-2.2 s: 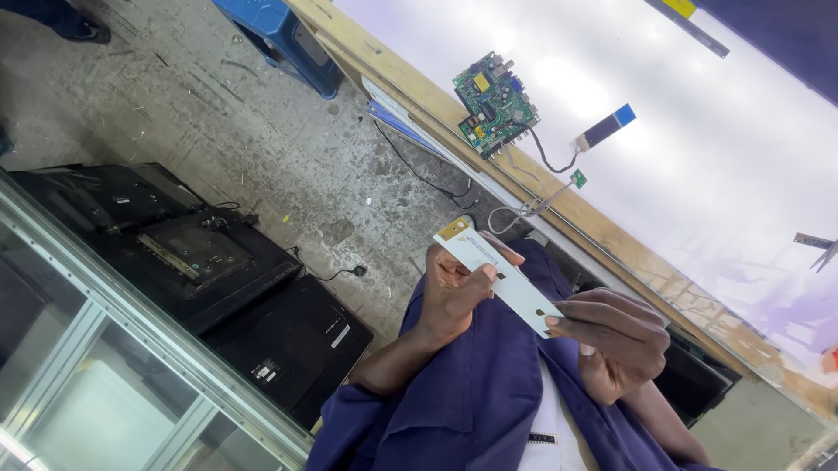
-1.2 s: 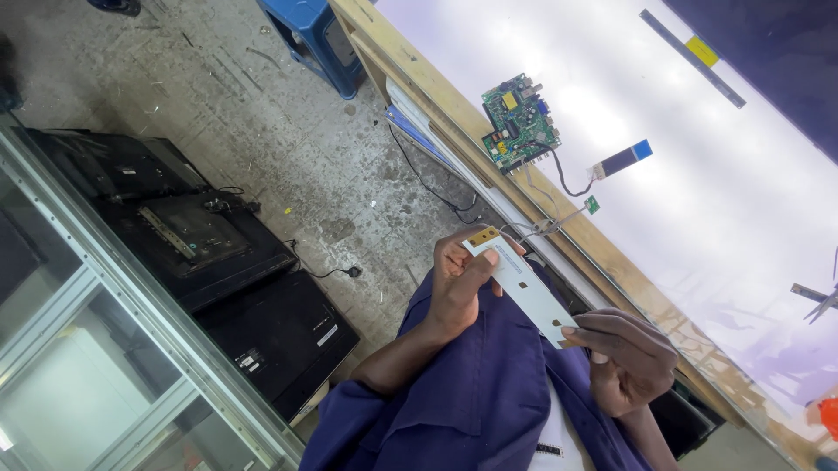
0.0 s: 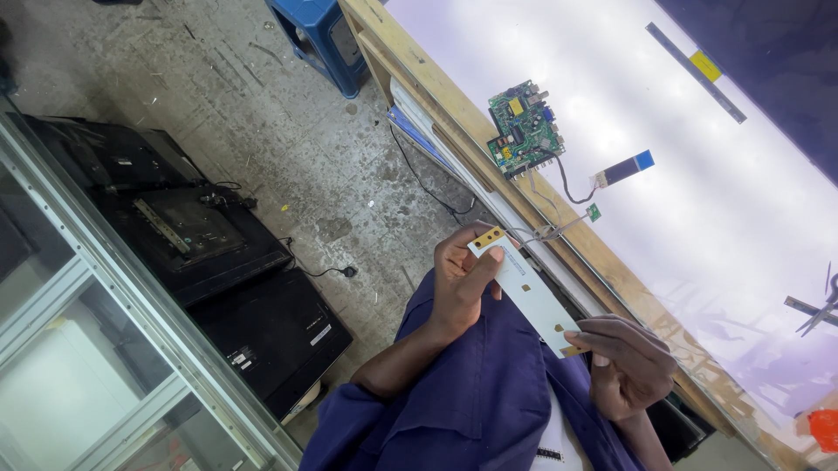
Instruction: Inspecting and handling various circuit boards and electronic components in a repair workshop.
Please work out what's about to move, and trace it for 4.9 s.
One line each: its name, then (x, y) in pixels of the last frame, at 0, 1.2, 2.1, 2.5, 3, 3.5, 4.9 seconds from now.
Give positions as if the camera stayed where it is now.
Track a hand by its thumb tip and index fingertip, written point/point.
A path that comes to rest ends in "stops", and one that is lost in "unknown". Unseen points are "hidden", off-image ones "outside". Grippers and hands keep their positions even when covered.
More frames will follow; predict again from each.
narrow green and white circuit board: (526, 292) (518, 286) (541, 277) stops
left hand: (499, 248)/(505, 241) (499, 242)/(502, 250) (488, 241)/(529, 204) (499, 239)/(530, 214) (488, 230)/(492, 240) (488, 235)/(487, 240) (485, 226)/(485, 224)
right hand: (600, 351)/(571, 337) (536, 322)/(531, 306) (563, 316)/(543, 299) (563, 315)/(542, 301) (557, 319)/(553, 301) stops

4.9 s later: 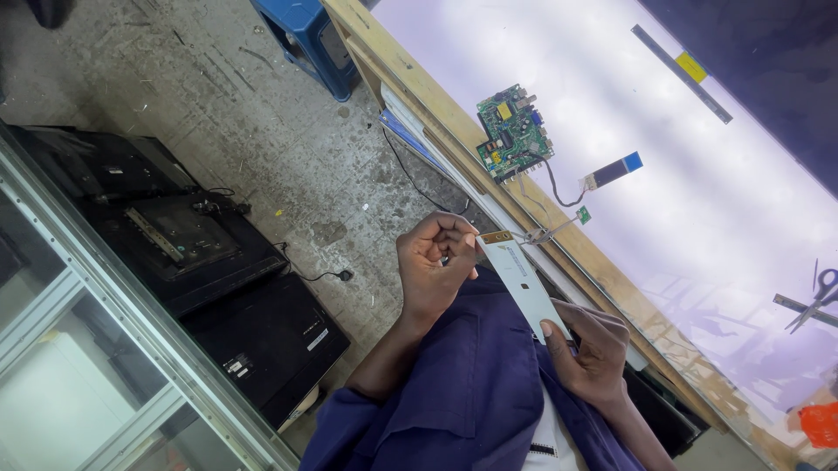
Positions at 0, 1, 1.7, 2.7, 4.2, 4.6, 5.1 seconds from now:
narrow green and white circuit board: (526, 287) (524, 283) (520, 285) (519, 280) (348, 266) (267, 295) (217, 54)
left hand: (474, 236)/(474, 234) (463, 235)/(465, 235) (467, 237)/(472, 237) (466, 232)/(467, 236) (340, 305)/(341, 280) (274, 310)/(267, 277) (163, 125)/(171, 115)
right hand: (543, 323)/(549, 305) (542, 319)/(547, 301) (539, 318)/(545, 301) (540, 313)/(546, 296) (378, 272)/(365, 253) (283, 296)/(277, 302) (196, 60)/(208, 64)

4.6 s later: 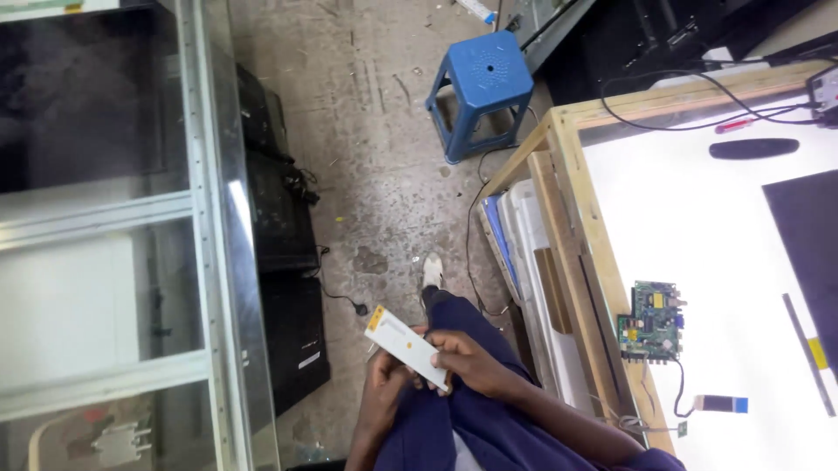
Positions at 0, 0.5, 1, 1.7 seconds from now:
narrow green and white circuit board: (410, 349) (478, 128) (558, 93) (544, 96)
left hand: (414, 369)/(420, 333) (408, 156)/(411, 148) (489, 121)/(495, 122) (635, 143)/(659, 122)
right hand: (427, 360)/(411, 358) (464, 124)/(463, 128) (566, 93)/(569, 97) (564, 95)/(559, 110)

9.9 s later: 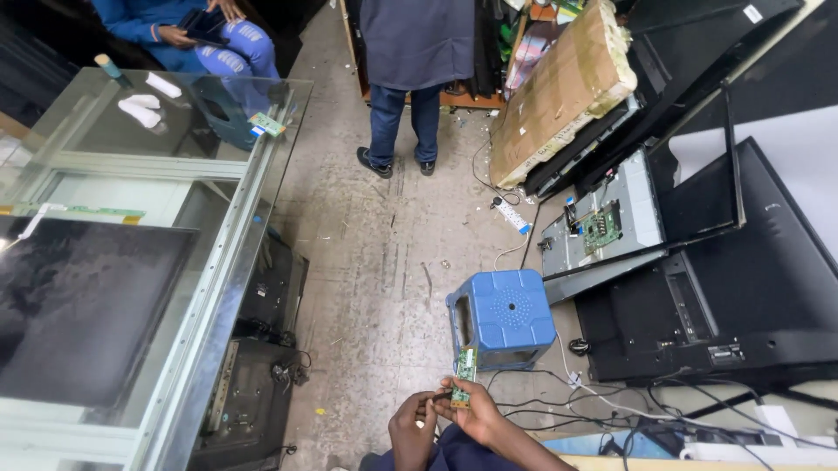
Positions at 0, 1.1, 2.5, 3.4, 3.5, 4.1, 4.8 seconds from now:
narrow green and white circuit board: (463, 377) (453, 388) (483, 405) (481, 397) (482, 392) stops
left hand: (430, 404)/(436, 396) (430, 417)/(435, 408) (460, 436)/(462, 432) (456, 429)/(459, 430) (458, 428)/(460, 429) (452, 423)/(458, 424) (451, 420)/(458, 421)
right hand: (455, 378)/(447, 384) (454, 416)/(452, 430) (469, 430)/(482, 454) (471, 426)/(468, 429) (473, 423)/(468, 423) stops

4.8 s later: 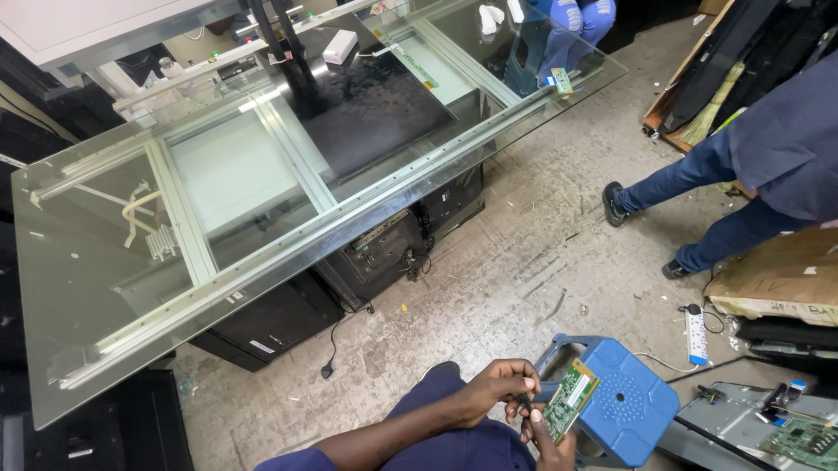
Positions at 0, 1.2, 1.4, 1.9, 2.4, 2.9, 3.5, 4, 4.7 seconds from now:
narrow green and white circuit board: (567, 403) (578, 399) (567, 398) (527, 406) (528, 404) (555, 391) (556, 375) (559, 385) (569, 390)
left hand: (536, 383)/(538, 390) (543, 391)/(545, 387) (538, 381)/(541, 380) (534, 373)/(543, 375) (541, 383)/(549, 389) (541, 382)/(547, 390) (553, 387)/(552, 354) (556, 395)/(555, 360) (560, 378)/(573, 360)
right hand: (534, 408)/(530, 409) (546, 404)/(552, 399) (544, 404)/(539, 390) (522, 407)/(532, 367) (522, 410)/(559, 376) (535, 408)/(597, 386) (556, 411)/(557, 380) (586, 422)/(571, 412) (570, 415)/(572, 424)

